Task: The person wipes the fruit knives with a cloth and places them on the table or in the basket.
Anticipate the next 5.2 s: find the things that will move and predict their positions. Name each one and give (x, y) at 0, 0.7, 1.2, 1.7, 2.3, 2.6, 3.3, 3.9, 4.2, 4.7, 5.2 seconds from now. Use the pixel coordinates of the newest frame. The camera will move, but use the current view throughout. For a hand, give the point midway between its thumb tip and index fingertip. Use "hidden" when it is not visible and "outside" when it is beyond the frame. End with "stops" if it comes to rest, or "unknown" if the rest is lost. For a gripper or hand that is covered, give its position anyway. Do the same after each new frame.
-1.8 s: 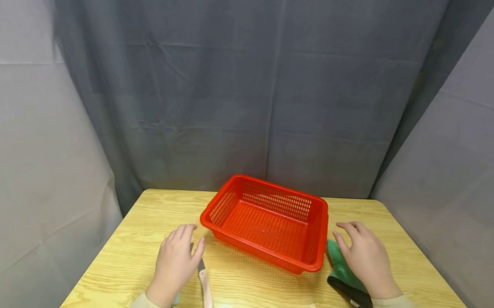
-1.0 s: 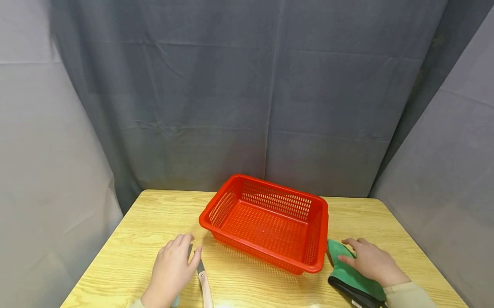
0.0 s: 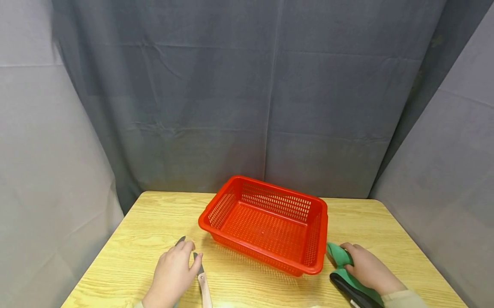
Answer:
green cloth with black trim: (348, 274) (350, 261) (350, 254) (351, 249) (352, 246) (352, 245) (354, 247) (354, 248) (356, 247) stops
white-handled fruit knife: (202, 279) (202, 279) (202, 279) (202, 279) (202, 279) (203, 278) (200, 267) (198, 271) (196, 269) (184, 268) (176, 255)
left hand: (208, 251) (208, 252) (209, 254) (211, 259) (212, 263) (213, 271) (211, 283) (206, 278) (204, 276) (193, 275) (184, 261)
right hand: (345, 253) (353, 238) (358, 232) (363, 227) (367, 225) (368, 225) (368, 227) (369, 229) (371, 229) (376, 228) (375, 228)

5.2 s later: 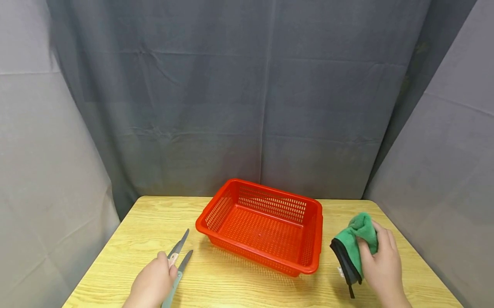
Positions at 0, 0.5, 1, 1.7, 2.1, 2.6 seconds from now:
green cloth with black trim: (351, 244) (351, 241) (349, 239) (342, 232) (335, 229) (322, 225)
white-handled fruit knife: (174, 258) (174, 242) (180, 232) (199, 224) (207, 221) (214, 221)
left hand: (182, 264) (179, 247) (187, 236) (204, 230) (211, 228) (220, 227)
right hand: (368, 227) (368, 224) (365, 222) (358, 215) (350, 211) (336, 205)

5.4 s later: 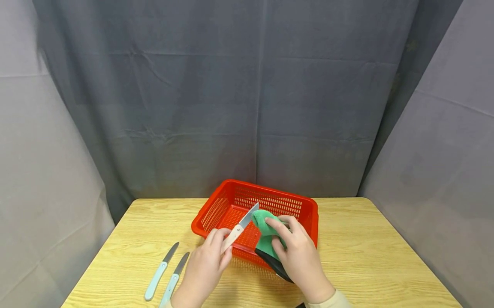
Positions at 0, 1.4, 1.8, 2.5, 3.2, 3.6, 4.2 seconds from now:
green cloth with black trim: (267, 236) (271, 234) (277, 231) (265, 235) (263, 236) (265, 236) (271, 233)

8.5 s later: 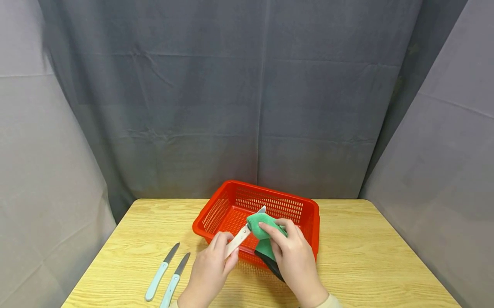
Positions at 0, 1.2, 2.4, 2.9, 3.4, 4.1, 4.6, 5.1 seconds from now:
green cloth with black trim: (265, 237) (275, 228) (263, 236) (272, 233) (280, 227) (279, 228) (276, 229) (270, 234)
left hand: (243, 242) (241, 241) (242, 243) (243, 244) (241, 242) (236, 239) stops
right hand: (273, 229) (285, 221) (271, 231) (279, 224) (289, 219) (288, 219) (286, 220) (278, 225)

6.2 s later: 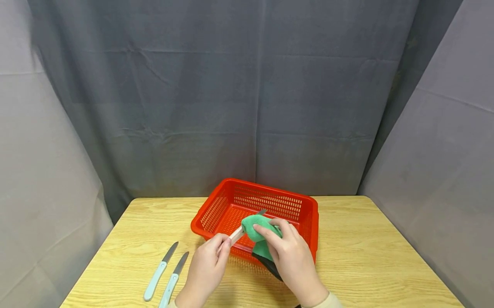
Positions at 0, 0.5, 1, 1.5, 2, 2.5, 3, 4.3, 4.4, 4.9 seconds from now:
green cloth with black trim: (261, 238) (268, 233) (276, 227) (268, 233) (262, 237) (264, 236) (274, 230) (264, 235) (263, 237) (261, 238)
right hand: (267, 232) (276, 225) (285, 219) (276, 225) (268, 231) (272, 228) (283, 220) (274, 228) (271, 230) (270, 231)

